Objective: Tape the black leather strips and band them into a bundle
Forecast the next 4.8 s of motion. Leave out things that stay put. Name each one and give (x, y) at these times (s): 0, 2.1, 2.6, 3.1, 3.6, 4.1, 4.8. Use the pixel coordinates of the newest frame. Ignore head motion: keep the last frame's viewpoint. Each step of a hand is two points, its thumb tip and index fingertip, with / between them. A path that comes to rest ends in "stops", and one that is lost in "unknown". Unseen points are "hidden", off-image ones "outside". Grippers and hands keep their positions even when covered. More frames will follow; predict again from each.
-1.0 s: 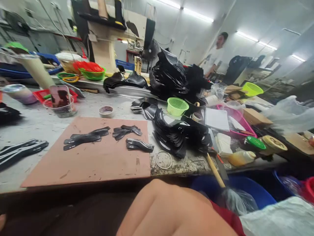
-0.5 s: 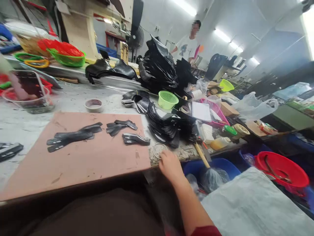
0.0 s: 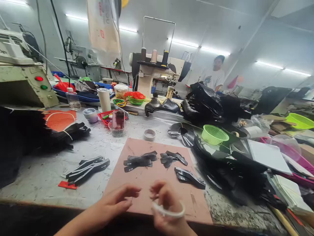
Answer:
thin white tape roll: (168, 208) (228, 225) (186, 228) (180, 223) (183, 226) outside outside
black leather strip: hidden hidden (147, 191) (140, 197) (140, 197) (144, 195) (150, 191)
right hand: (160, 203)/(162, 205) (198, 181)/(199, 176) (161, 186)/(155, 184) (145, 193)/(144, 192) (146, 193)/(146, 192) (150, 192)/(149, 192) (157, 187)/(156, 191)

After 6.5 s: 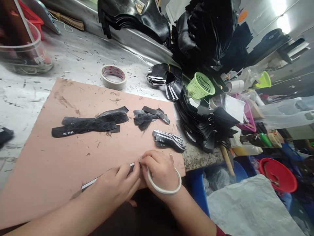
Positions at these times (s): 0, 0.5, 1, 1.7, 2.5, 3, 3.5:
thin white tape roll: (164, 180) (171, 171) (181, 175) (136, 195) (144, 198) (152, 200) (161, 203)
black leather strip: (113, 174) (128, 157) (171, 145) hidden hidden hidden hidden
black leather strip: (86, 129) (86, 129) (90, 154) (96, 195) (108, 187) (116, 181) (121, 179)
right hand: (148, 163)/(143, 166) (154, 161)/(153, 156) (162, 156)/(161, 154) (104, 190)/(98, 177) (122, 179)/(118, 187) (132, 177)/(130, 183) (142, 178)/(139, 185)

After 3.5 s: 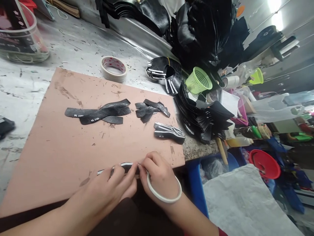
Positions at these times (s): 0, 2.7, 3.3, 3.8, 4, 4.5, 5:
thin white tape roll: (164, 186) (172, 175) (137, 177) (144, 179) (149, 175) (154, 174) (164, 177)
black leather strip: hidden (118, 160) (99, 183) (108, 177) (114, 173) (119, 168) (126, 165)
left hand: (117, 182)/(131, 175) (90, 202)/(104, 188) (84, 218)/(102, 198) (86, 212)/(106, 195) (90, 207)/(106, 194) (113, 187)/(122, 178) (121, 179)/(129, 172)
right hand: (145, 165)/(142, 172) (146, 157)/(137, 162) (105, 176)/(104, 169) (113, 175)/(113, 172) (125, 166)/(123, 170) (134, 160)/(132, 168) (145, 160)/(143, 166)

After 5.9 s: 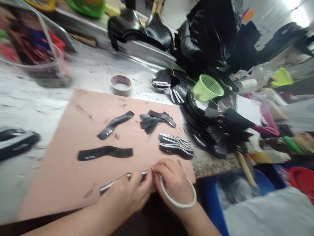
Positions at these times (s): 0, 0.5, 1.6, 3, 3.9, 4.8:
thin white tape roll: (178, 190) (184, 191) (208, 170) (208, 159) (207, 158) (211, 153)
black leather strip: (128, 178) (128, 182) (166, 153) hidden hidden hidden
black leather strip: (105, 152) (105, 152) hidden (99, 156) stops
bunch of white-taped black leather strips: (176, 146) (176, 146) (176, 146) (176, 153) (177, 156) (176, 158)
left hand: (146, 186)/(151, 180) (147, 199)/(146, 187) unknown
right hand: (161, 171)/(155, 173) (160, 178)/(153, 186) (189, 155)/(187, 150) (185, 149)/(184, 143) (190, 145)/(187, 143) (190, 140)/(188, 139)

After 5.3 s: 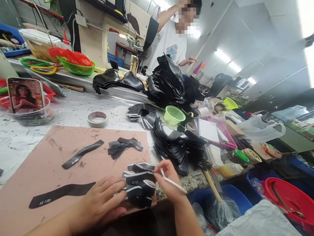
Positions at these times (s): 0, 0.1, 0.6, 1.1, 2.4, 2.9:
thin white tape roll: (173, 182) (165, 189) (192, 201) (206, 185) (195, 179) (195, 179)
black leather strip: (63, 191) (63, 191) (63, 191) (63, 191) (63, 191) (72, 197)
left hand: (123, 204)/(128, 194) (125, 208)/(129, 195) (127, 194)/(133, 188) (130, 186)/(135, 186) (135, 174)/(133, 179) (55, 199)/(66, 191)
right hand: (154, 175)/(155, 170) (150, 181)/(150, 176) (175, 183)/(171, 165) (192, 168)/(190, 174) (174, 167)/(171, 167) (144, 157)/(142, 158)

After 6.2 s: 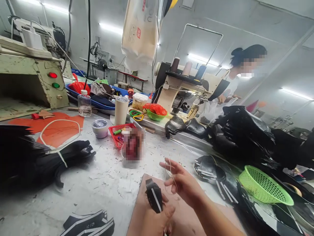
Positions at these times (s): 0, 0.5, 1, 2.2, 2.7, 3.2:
bunch of white-taped black leather strips: hidden (178, 221) (155, 212) (159, 209) (181, 231) (161, 211)
thin rubber band: (171, 174) (174, 221) hidden (202, 204) (167, 224) (190, 209)
right hand: (173, 178)/(165, 160) outside/(165, 198) (204, 216)/(194, 205) (207, 201)/(202, 193) outside/(167, 223) (197, 211)/(189, 190)

